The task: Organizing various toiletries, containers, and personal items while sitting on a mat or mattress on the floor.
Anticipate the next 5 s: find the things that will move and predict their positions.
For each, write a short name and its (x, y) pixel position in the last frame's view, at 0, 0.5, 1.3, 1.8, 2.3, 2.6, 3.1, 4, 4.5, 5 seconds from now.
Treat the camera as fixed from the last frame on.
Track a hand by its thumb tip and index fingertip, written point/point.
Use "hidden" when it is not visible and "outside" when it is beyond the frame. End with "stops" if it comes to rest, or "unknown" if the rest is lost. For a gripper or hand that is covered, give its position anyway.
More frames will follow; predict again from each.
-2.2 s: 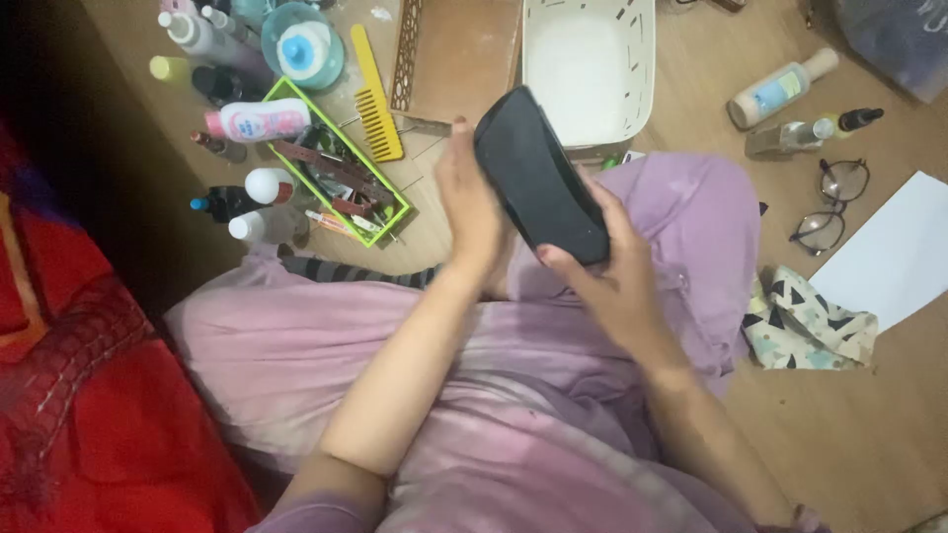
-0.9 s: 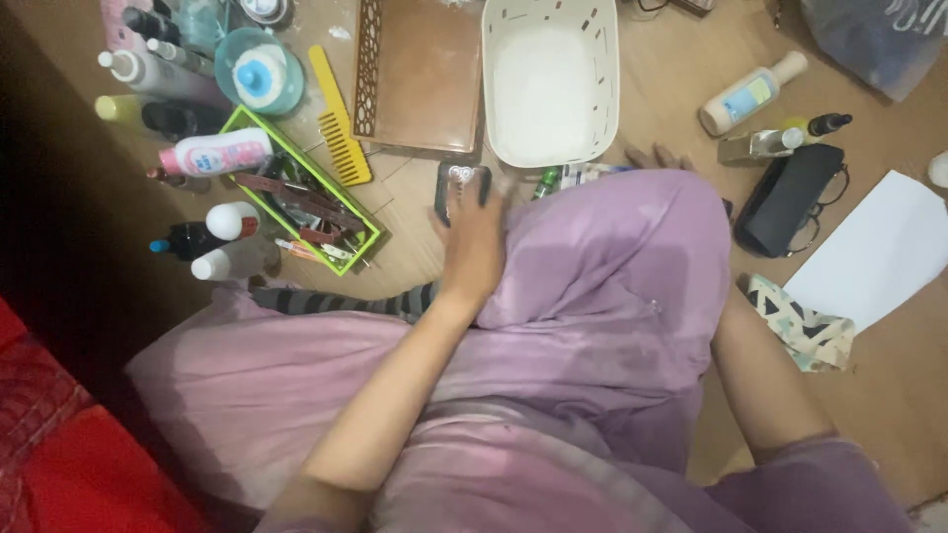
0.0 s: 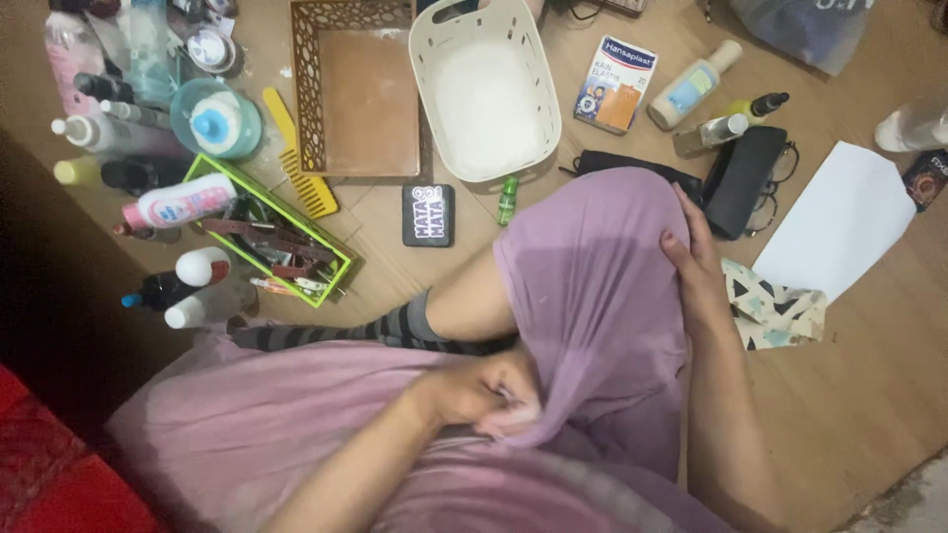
slim black pouch: (637, 167) (647, 151) (739, 284) stops
blue plastic glasses case: hidden hidden outside outside outside outside (424, 217) (430, 267) (395, 295) (381, 306)
left hand: (501, 436)/(480, 419) (458, 365)/(474, 358) (474, 339)/(495, 349) (465, 311)/(500, 334) (473, 310)/(507, 336) (469, 311)/(507, 335) (410, 272)/(351, 163) (371, 319)/(336, 217) (310, 337)/(340, 279) (287, 357)/(320, 306)
right hand: (663, 232)/(672, 189) (676, 195)/(682, 182) (694, 117)/(740, 83) outside (626, 54)/outside (561, 5)/outside (427, 286)/(439, 179) (495, 279)/(444, 257) (453, 340)/(423, 286) (452, 347)/(420, 300)

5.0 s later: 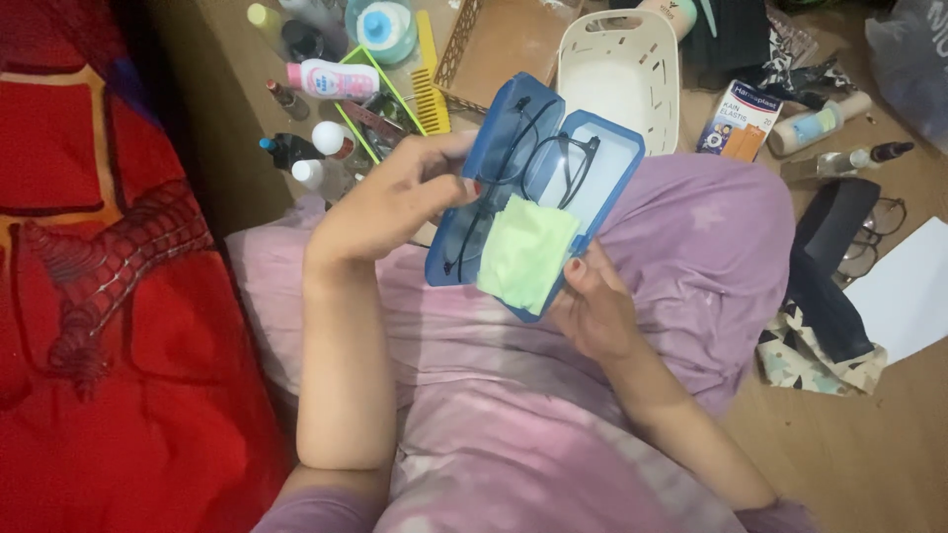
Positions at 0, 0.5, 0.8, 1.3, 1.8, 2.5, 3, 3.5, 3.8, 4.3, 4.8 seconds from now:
blue plastic glasses case: (536, 197) (527, 205) (543, 195) (556, 206) (553, 198) (552, 199) (552, 195) (539, 181) (539, 161) (593, 165) (561, 172)
left hand: (472, 192)/(506, 166) (488, 224)/(500, 129) (550, 236)/(522, 127) (530, 226)/(512, 120) (510, 213)/(498, 117) (523, 217)/(498, 119) (517, 219)/(498, 117) (493, 202)/(471, 117) (498, 184)/(461, 108) (571, 219)/(538, 155) (563, 202)/(512, 139)
right hand: (575, 261)/(547, 219) (554, 257)/(525, 213) (541, 249)/(540, 195) (555, 240)/(575, 177) (570, 235)/(619, 149) (546, 256)/(611, 155) (542, 263)/(615, 161) (555, 246)/(629, 152) (629, 218)/(634, 153) (688, 194)/(693, 153) (665, 226)/(626, 214)

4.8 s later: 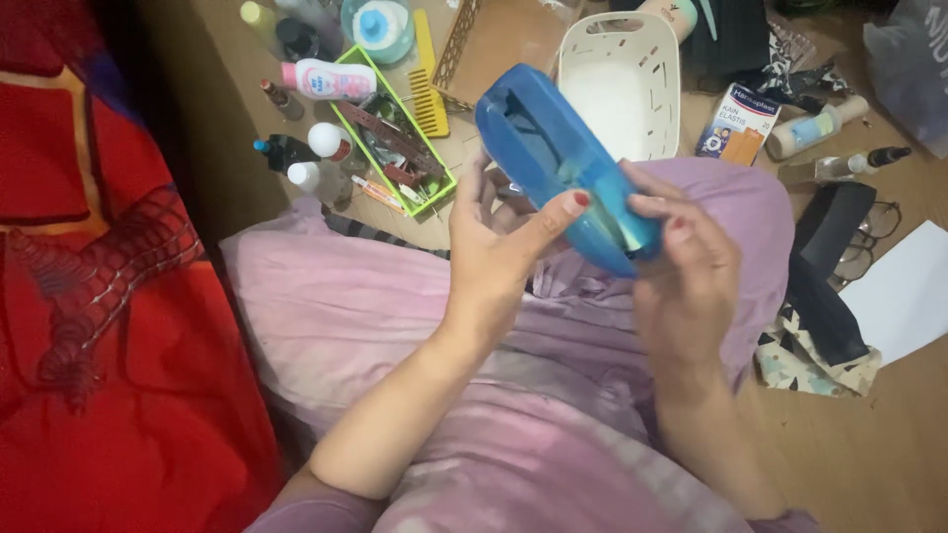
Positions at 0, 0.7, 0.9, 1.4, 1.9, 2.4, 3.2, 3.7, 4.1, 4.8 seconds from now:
black hard glasses case: (832, 227) (832, 227) (832, 227) (832, 227) (832, 227) (832, 227) (858, 226) (831, 245) hidden hidden
blue plastic glasses case: (570, 169) (530, 197) (533, 203) (541, 216) (578, 211) (933, 331) (901, 337) stops
pink-capped baby powder bottle: (329, 80) (329, 80) (329, 80) (329, 80) (329, 80) (329, 80) (329, 80) (329, 80) (329, 80) (180, 80)
brown strap wristwatch: (388, 136) (388, 136) (388, 136) (388, 136) (388, 136) (388, 136) (388, 136) (388, 136) (388, 136) (445, 160)
left hand: (575, 201)/(520, 133) (493, 180)/(493, 141) (470, 187)/(516, 136) (489, 218)/(551, 173) (575, 218)/(592, 172) (591, 158)/(590, 137) (347, 113)/(356, 90) (327, 145)/(332, 134) (276, 136)/(253, 144) (306, 102)/(295, 112)
right hand: (677, 227)/(637, 213) (533, 278)/(582, 213) (536, 283)/(587, 226) (545, 286)/(603, 238) (574, 265)/(653, 191) (945, 329)/(938, 340) (817, 234)/(863, 245) (807, 258)/(845, 249) (683, 144)/(687, 136) (448, 143)/(451, 151)

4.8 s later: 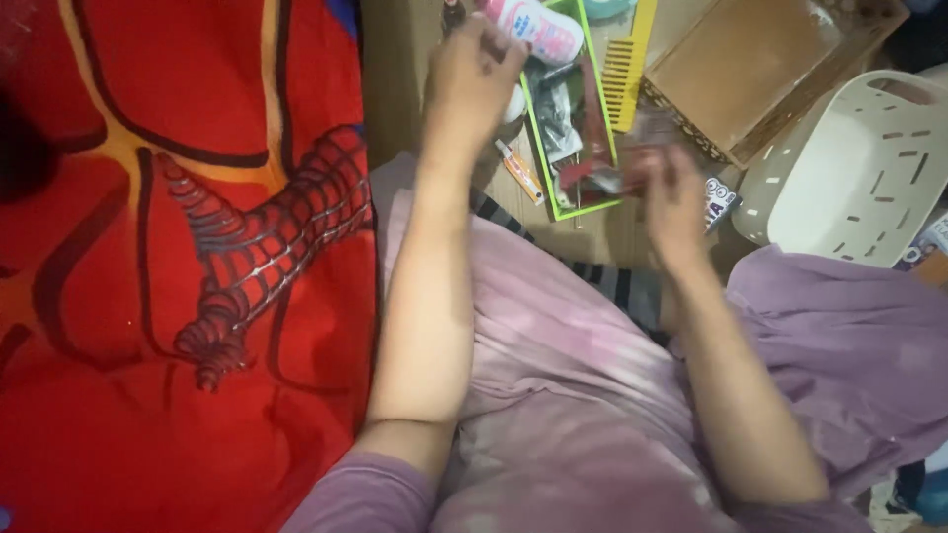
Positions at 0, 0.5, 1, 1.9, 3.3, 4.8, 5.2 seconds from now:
pink-capped baby powder bottle: (536, 27) (539, 30) (539, 40) (526, 40) outside outside outside
brown strap wristwatch: (630, 170) hidden hidden hidden (626, 213) stops
red strap wristwatch: (592, 133) (587, 198) (569, 217) stops
black smartwatch: (557, 116) (557, 116) (570, 129) hidden (628, 145) stops
left hand: (524, 44)/(503, 49) (525, 45)/(509, 40) (510, 32)/(497, 33) (509, 54)/(491, 51) (419, 31)/(396, 16) (440, 23)/(419, 23) (444, 20)/(427, 15)
right hand: (648, 156)/(637, 161) (637, 158)/(646, 130) (587, 153)/(597, 158) (559, 121)/(531, 92) outside outside outside

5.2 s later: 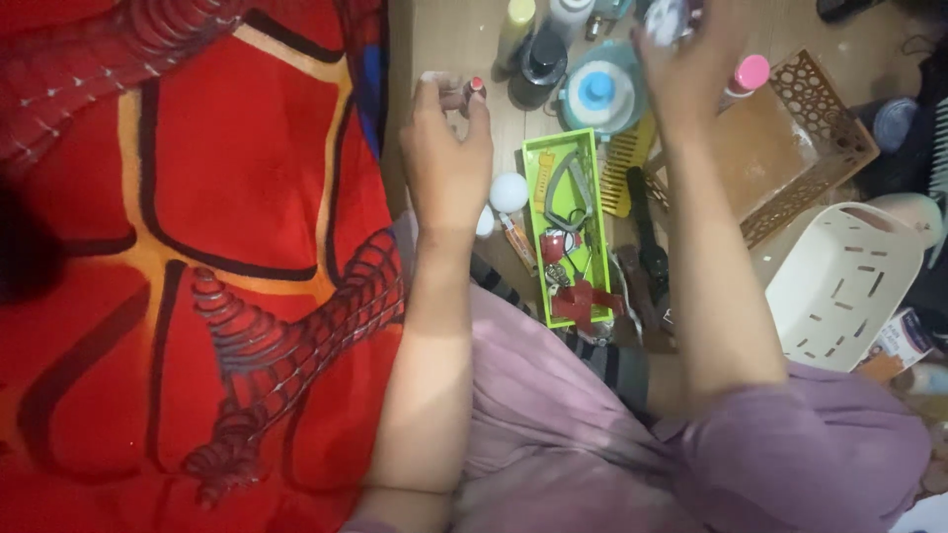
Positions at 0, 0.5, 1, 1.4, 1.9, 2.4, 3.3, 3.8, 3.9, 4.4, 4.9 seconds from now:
small blue and white jar: (667, 21) (644, 98) (635, 136) (658, 129) (628, 127) (606, 154) stops
white powder puff with blue knob: (598, 92) (598, 92) (598, 92) (598, 92) (598, 92) (611, 51) (584, 103) stops
left hand: (476, 96)/(459, 88) (487, 94)/(474, 90) (493, 95)/(480, 87) (498, 98)/(486, 86) (504, 103)/(491, 88) (506, 107)/(496, 90) (510, 110)/(501, 91) stops
right hand: (643, 36)/outside (623, 107)/(649, 89) (621, 141)/(643, 119) (636, 135)/(661, 101) (624, 123)/(642, 106) (636, 71)/(629, 52) (649, 17)/outside unknown

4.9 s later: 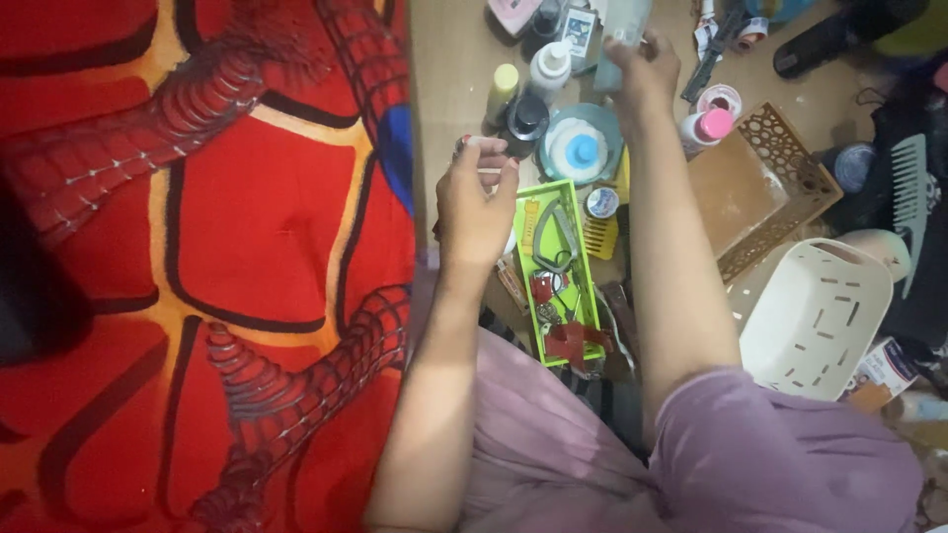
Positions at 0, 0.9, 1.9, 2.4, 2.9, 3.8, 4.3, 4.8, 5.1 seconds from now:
translucent blue tube: (622, 37) (672, 113) (500, 110) (408, 107) (404, 100) (405, 101) (395, 87) stops
white lettered sticker: hidden hidden hidden hidden hidden (687, 18) (475, 117) (439, 145) (462, 153)
left hand: (510, 162)/(501, 145) (601, 184)/(587, 135) (456, 137)/(471, 138) (432, 159)/(429, 158) (439, 137)/(407, 116) (439, 136)/(412, 116) (465, 64)/(510, 35) (384, 99)/(437, 70) (433, 90)/(437, 103)
right hand: (610, 42)/(636, 26) (661, 164)/(690, 49) (481, 156)/(501, 127) outside outside (693, 21)/outside (477, 79)/(509, 21) (447, 204)/(422, 137) (565, 167)/(551, 165)

